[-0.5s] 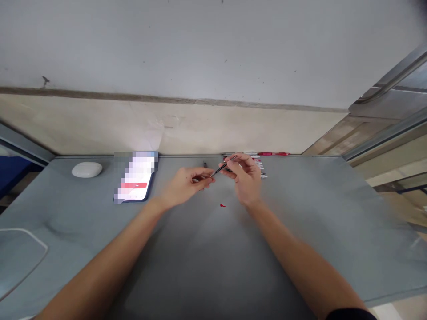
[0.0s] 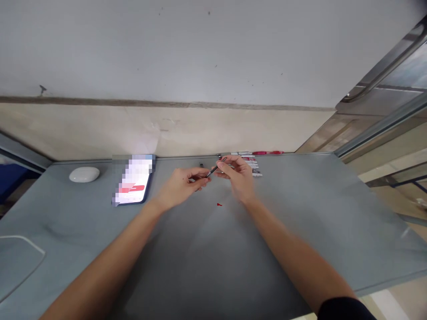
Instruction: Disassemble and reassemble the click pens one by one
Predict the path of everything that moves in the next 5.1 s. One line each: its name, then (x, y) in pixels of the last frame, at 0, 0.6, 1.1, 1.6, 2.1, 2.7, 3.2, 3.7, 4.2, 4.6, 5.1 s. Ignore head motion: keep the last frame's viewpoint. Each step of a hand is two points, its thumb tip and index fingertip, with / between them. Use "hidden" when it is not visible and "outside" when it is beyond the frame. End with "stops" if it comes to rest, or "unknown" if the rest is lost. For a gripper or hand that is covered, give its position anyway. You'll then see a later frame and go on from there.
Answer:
pen barrel with black clicker: (199, 179) (186, 183) (187, 185) (187, 185) (194, 177) (198, 182) (199, 182) (200, 182) (201, 181) (204, 181) (206, 179)
black ink refill: (213, 170) (185, 161) (187, 162) (186, 161) (195, 152) (208, 167) (213, 173) (214, 174) (215, 174) (215, 174) hidden
gray pen grip section: (202, 165) (202, 165) (200, 166) (199, 167) (224, 163) (229, 167) (241, 154) (237, 157) (233, 160) (227, 164) (227, 167)
left hand: (209, 180)/(214, 175) (190, 174)/(191, 170) (190, 175)/(191, 172) (191, 175)/(191, 171) (199, 168)/(199, 158) (204, 179)/(210, 171) (205, 182)/(213, 176) (205, 183)/(214, 177) (209, 181)/(215, 175) (211, 181)/(215, 182) (212, 180)/(215, 182)
right hand: (219, 162)/(223, 161) (210, 166)/(202, 165) unknown

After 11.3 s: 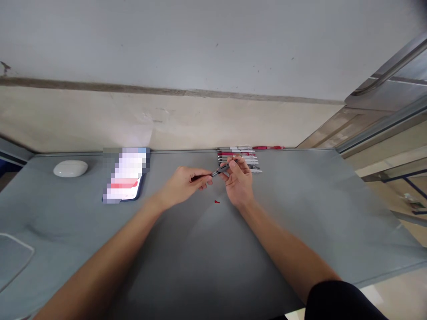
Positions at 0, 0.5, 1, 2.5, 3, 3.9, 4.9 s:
pen barrel with black clicker: (203, 176) (203, 186) (202, 177) (204, 178) (204, 187) (204, 177) (204, 177)
left hand: (211, 178)/(212, 183) (212, 181)/(210, 192) (211, 179)/(212, 185) (212, 179)/(210, 185) (213, 181)/(211, 193) (213, 179)/(212, 182) (211, 178)/(209, 186)

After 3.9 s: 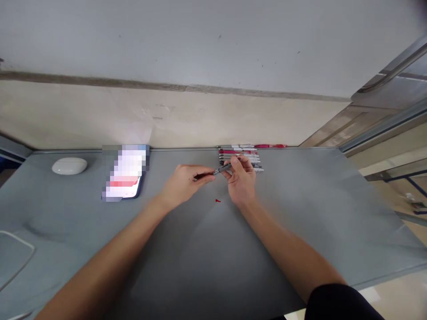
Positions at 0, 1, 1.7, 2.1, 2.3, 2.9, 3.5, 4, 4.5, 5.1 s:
pen barrel with black clicker: (205, 175) (205, 175) (205, 175) (206, 186) (206, 187) (206, 177) stops
left hand: (215, 177)/(213, 180) (212, 176)/(211, 184) (213, 177)/(214, 181) (214, 180)/(213, 194) (216, 180)/(214, 194) (215, 178)/(214, 189) (216, 178)/(213, 185) (216, 180)/(214, 192) (216, 177)/(214, 188) (216, 180)/(217, 184)

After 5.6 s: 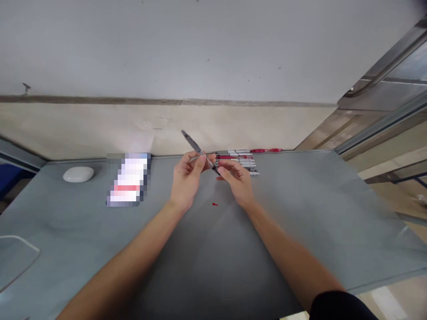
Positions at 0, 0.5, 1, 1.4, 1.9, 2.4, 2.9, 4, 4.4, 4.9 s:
pen barrel with black clicker: (211, 165) (219, 162) (246, 163) (252, 167) (251, 173) (249, 173) (250, 171) stops
gray pen grip section: (191, 142) (188, 163) (226, 172) (233, 176) (227, 178) stops
left hand: (207, 156)/(205, 156) (210, 163)/(208, 165) (206, 173)/(203, 163) (198, 183)/(200, 173) (202, 189)/(200, 172) stops
right hand: (219, 168)/(219, 163) (225, 164)/(222, 164) (249, 156)/(246, 156) (259, 161)/(260, 159) (267, 165)/(258, 175) (260, 167)/(256, 178) (266, 164)/(259, 171) stops

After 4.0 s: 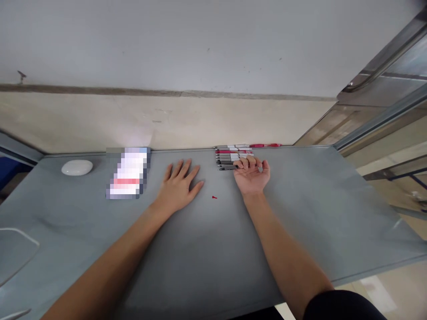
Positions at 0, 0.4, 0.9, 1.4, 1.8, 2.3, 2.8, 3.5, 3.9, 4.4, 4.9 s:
pen barrel with black clicker: (252, 165) (251, 166) (251, 166) (251, 166) (252, 167) (251, 167) (251, 168) (251, 168) (246, 169) (234, 173) (225, 167)
gray pen grip section: (228, 168) (227, 168) (228, 169) (228, 168) (228, 169) (228, 169) (227, 169) (228, 170) (223, 173) (212, 180) (205, 175)
right hand: (264, 159)/(259, 168) (264, 159)/(258, 170) (267, 158)/(260, 167) (267, 158)/(259, 168) (264, 159)/(259, 169) (263, 159)/(259, 168) (263, 159)/(259, 169) (266, 160)/(259, 169) (265, 158)/(254, 168) (254, 159)/(242, 174) (225, 166)/(220, 161)

